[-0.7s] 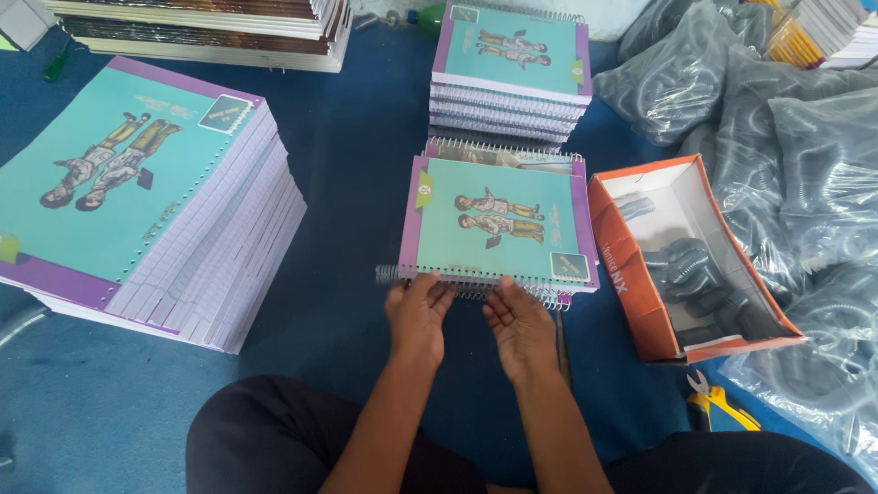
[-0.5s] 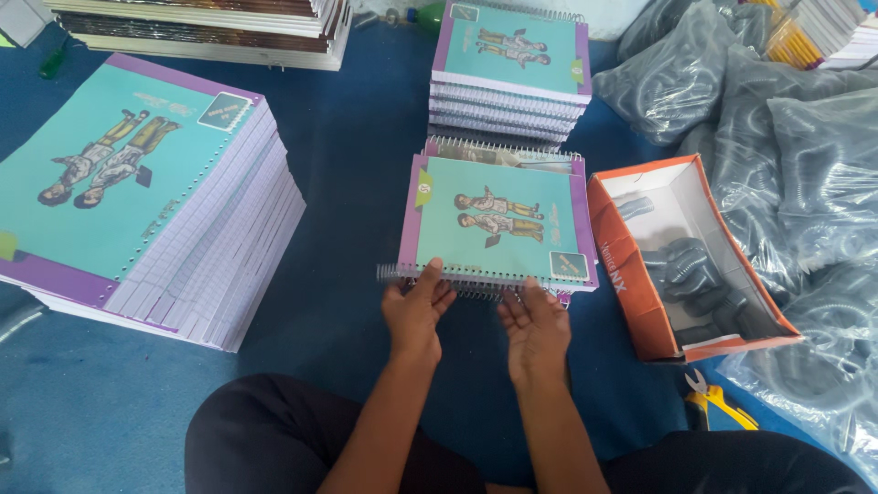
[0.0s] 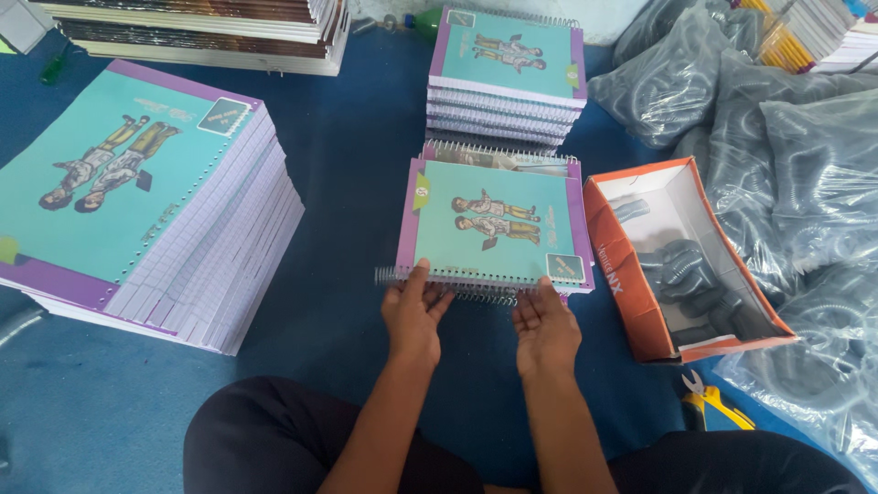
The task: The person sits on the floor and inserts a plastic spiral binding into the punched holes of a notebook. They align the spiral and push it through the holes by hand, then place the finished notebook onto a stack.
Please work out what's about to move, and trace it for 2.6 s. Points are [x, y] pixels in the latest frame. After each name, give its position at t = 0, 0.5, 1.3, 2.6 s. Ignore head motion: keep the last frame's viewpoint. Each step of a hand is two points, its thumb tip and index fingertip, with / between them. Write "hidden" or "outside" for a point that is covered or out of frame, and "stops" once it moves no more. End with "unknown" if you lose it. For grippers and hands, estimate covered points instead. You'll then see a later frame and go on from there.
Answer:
left hand: [424, 263]/[423, 268] [421, 268]/[415, 269] [420, 271]/[409, 269] [405, 272]/[409, 270]
right hand: [547, 282]/[541, 287] [551, 265]/[524, 285] [531, 268]/[519, 284] [508, 281]/[506, 289]

